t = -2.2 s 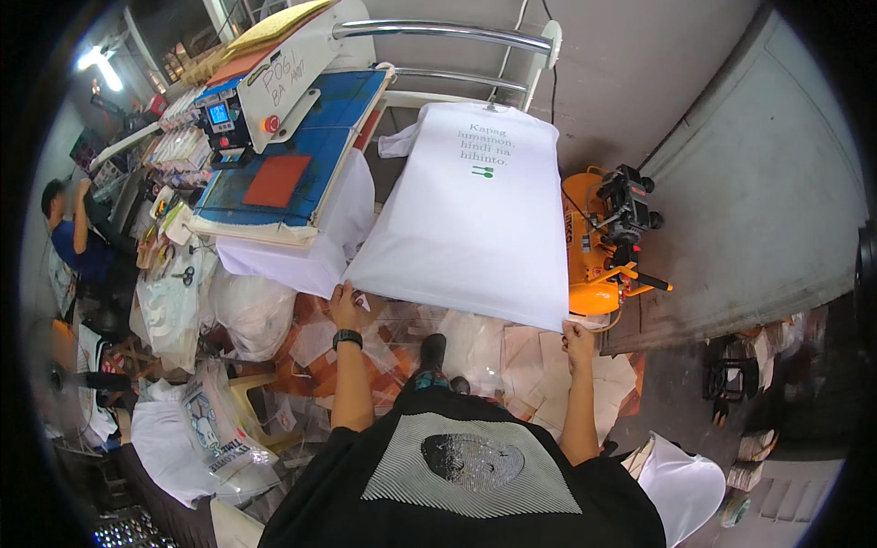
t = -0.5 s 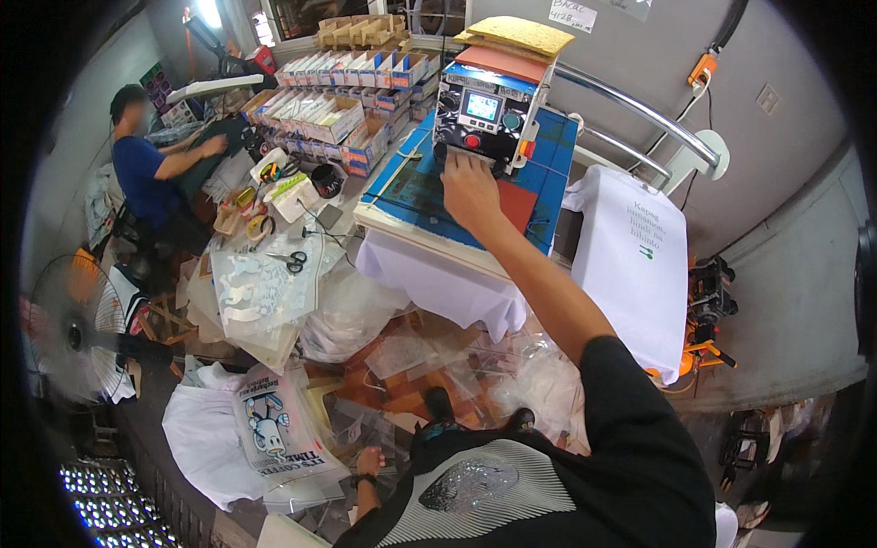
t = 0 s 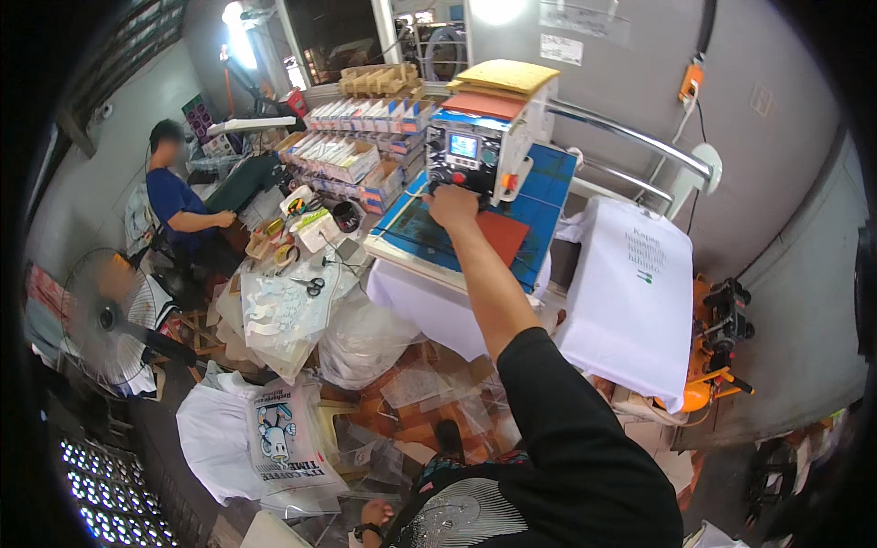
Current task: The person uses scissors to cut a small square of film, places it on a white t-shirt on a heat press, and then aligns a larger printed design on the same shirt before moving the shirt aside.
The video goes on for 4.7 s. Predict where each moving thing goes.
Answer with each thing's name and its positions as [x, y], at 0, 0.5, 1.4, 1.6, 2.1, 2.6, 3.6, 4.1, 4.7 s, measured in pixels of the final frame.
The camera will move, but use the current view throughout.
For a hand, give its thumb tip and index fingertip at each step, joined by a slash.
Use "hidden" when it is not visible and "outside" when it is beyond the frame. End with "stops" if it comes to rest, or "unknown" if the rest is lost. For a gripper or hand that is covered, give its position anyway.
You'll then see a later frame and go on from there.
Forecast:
blue and white heat press head: [482, 178] [552, 216] [642, 244] [655, 245] stops
plain white t-shirt with neck label: [432, 308] [432, 308] [432, 308] [432, 308] [432, 308] [461, 279] [476, 311] [473, 280] [437, 237]
left hand: [382, 497]/[386, 498] [409, 479]/[410, 486] [427, 430]/[428, 434] [392, 409]/[393, 410] [401, 401]/[402, 403] [441, 229]/[443, 229] [378, 229]/[373, 223] [426, 212]/[427, 206] [309, 160]/[309, 153]
right hand: [423, 194]/[441, 197] [501, 235]/[513, 241] [642, 283]/[658, 273] [659, 293]/[712, 263] [672, 269]/[699, 260] [522, 243]/[524, 236] [548, 261]/[557, 263] [549, 208]/[553, 221] [594, 198]/[606, 196]

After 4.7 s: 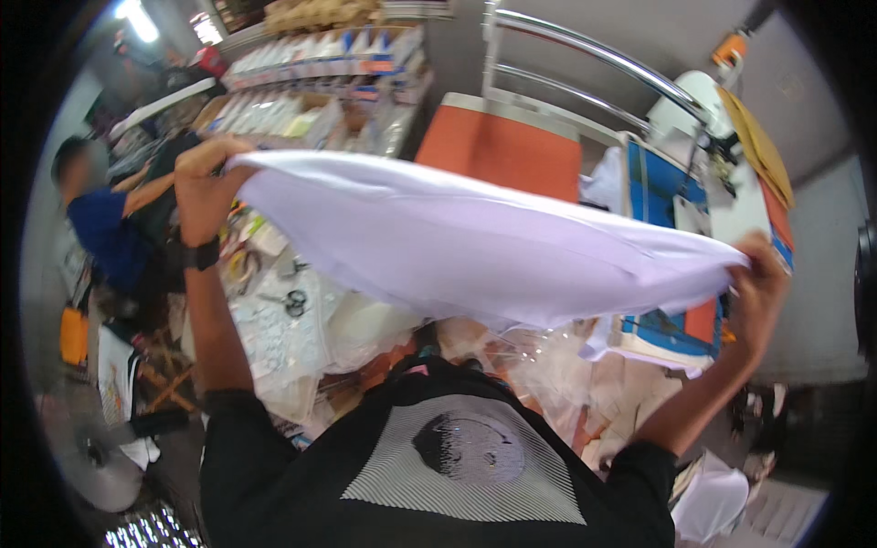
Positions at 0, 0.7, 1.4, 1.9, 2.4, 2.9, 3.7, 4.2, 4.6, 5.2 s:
plain white t-shirt with neck label: [480, 247] [474, 298] [490, 213] [493, 201] [492, 201] [488, 221] [485, 238] [478, 212] [496, 216] [488, 216]
left hand: [256, 167]/[253, 155] [215, 222]/[215, 221] [416, 103]/[407, 105] [428, 98]/[419, 99] [490, 126]/[487, 108] [365, 275]/[384, 289] [323, 283]/[333, 288] [342, 301]/[335, 294] [397, 191]/[408, 209] [366, 148]/[377, 146]
right hand: [726, 266]/[738, 266] [700, 322]/[697, 318] [604, 167]/[612, 174] [606, 157]/[615, 161] [534, 137]/[557, 126] [572, 329]/[551, 333] [586, 365]/[585, 362] [568, 355]/[566, 350] [606, 235]/[590, 246] [635, 204]/[621, 207]

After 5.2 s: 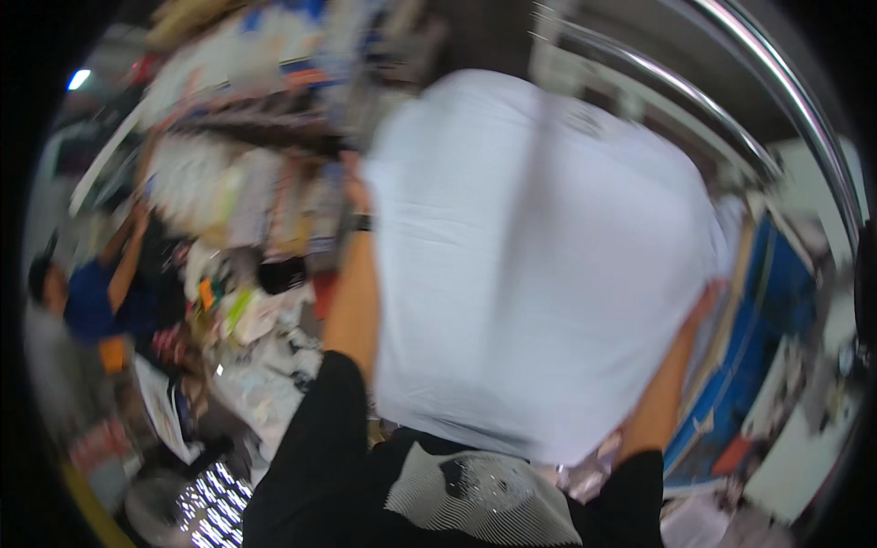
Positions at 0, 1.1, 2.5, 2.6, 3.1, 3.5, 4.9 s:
plain white t-shirt with neck label: [528, 267] [541, 270] [528, 274] [531, 291] [506, 353] [508, 348] [529, 353]
left hand: [352, 159]/[369, 149] [437, 126]/[424, 142] [367, 360]/[383, 357] [350, 361]/[363, 353] [332, 366]/[339, 366] [342, 370]/[343, 369] [420, 371]/[413, 353]
right hand: [721, 276]/[701, 263] [691, 236]/[693, 243] [594, 414]/[577, 403] [603, 434]/[596, 420] [594, 459]/[584, 452] [585, 452]/[583, 455] [586, 420]/[606, 407]

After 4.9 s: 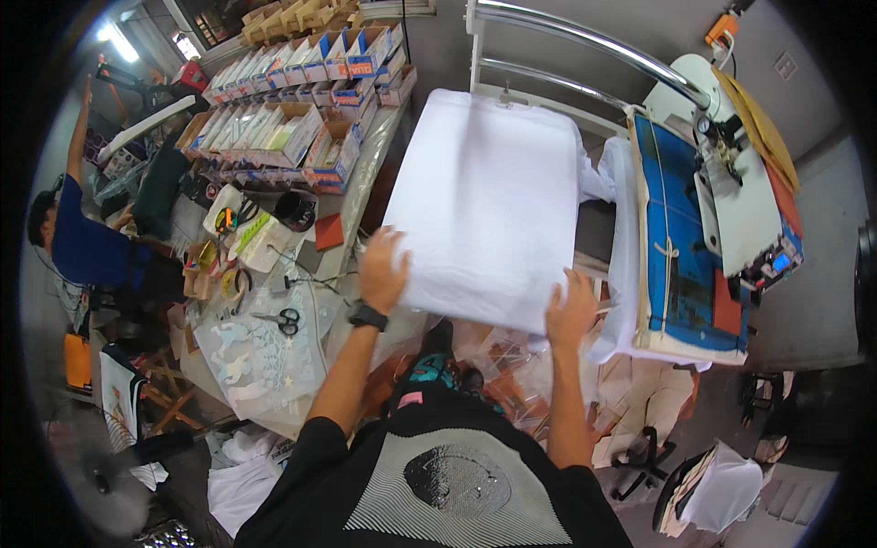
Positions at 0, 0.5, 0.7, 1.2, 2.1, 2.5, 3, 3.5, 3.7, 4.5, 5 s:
plain white t-shirt with neck label: [486, 212] [487, 195] [493, 205] [488, 204] [483, 216] [486, 214] [488, 209] [483, 219] [477, 220] [474, 239] [474, 245]
left hand: [406, 254]/[400, 234] [477, 211]/[476, 190] [502, 129]/[504, 122] [394, 164]/[402, 185] [363, 159]/[372, 160] [358, 164]/[363, 164] [394, 185]/[408, 192] [386, 245]/[396, 254] [367, 294]/[380, 301] [326, 310]/[330, 315] [319, 310]/[319, 309]
right hand: [558, 286]/[570, 271] [531, 210]/[537, 196] [513, 128]/[516, 124] [591, 214]/[580, 246] [604, 207]/[611, 205] [604, 205]/[608, 204] [586, 223]/[575, 233] [575, 272]/[564, 285] [573, 317]/[558, 321] [580, 373]/[575, 380] [578, 378]/[574, 385]

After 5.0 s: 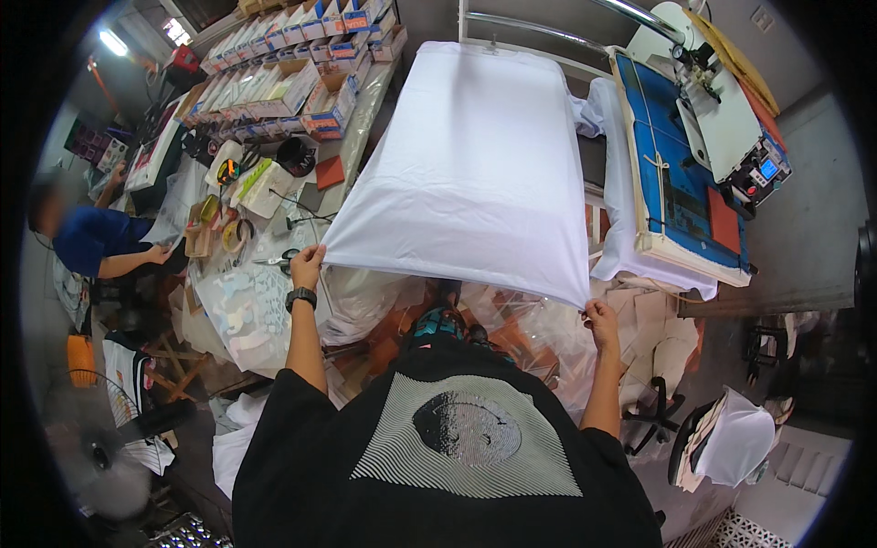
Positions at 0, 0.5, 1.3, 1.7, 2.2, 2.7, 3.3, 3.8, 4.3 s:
plain white t-shirt with neck label: [473, 171] [481, 140] [485, 139] [482, 141] [483, 152] [480, 151] [473, 162] [477, 146] [480, 141]
left hand: [322, 246]/[322, 246] [362, 166]/[361, 172] [358, 97]/[379, 97] [373, 105]/[376, 105] [395, 149]/[401, 157] [366, 256]/[375, 260] [319, 256]/[323, 259] [337, 253]/[330, 242] [487, 123]/[486, 105]
right hand: [586, 301]/[582, 309] [586, 189]/[577, 198] [610, 138]/[602, 138] [591, 135]/[597, 137] [577, 161]/[577, 180] [560, 274]/[548, 278] [596, 290]/[593, 299] [592, 286]/[591, 272] [519, 126]/[527, 110]

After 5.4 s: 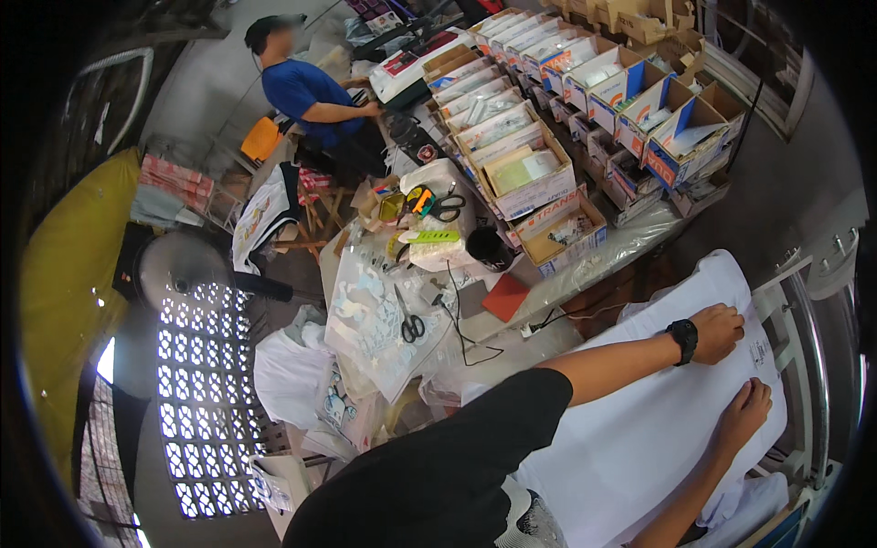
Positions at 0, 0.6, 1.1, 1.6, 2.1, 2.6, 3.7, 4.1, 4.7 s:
plain white t-shirt with neck label: [651, 418] [646, 417] [642, 418] [638, 412] [636, 401] [645, 415] [582, 450] [566, 456] [580, 450]
left hand: [730, 348]/[731, 342] [630, 279]/[623, 271] [621, 232]/[642, 238] [603, 223]/[611, 227] [596, 230]/[603, 233] [581, 329]/[584, 338] [439, 348]/[439, 351] stops
right hand: [750, 387]/[754, 383] [713, 517]/[708, 520] [711, 542]/[715, 539] [718, 517]/[721, 505] [715, 509]/[717, 502] [650, 532]/[631, 524] outside outside outside

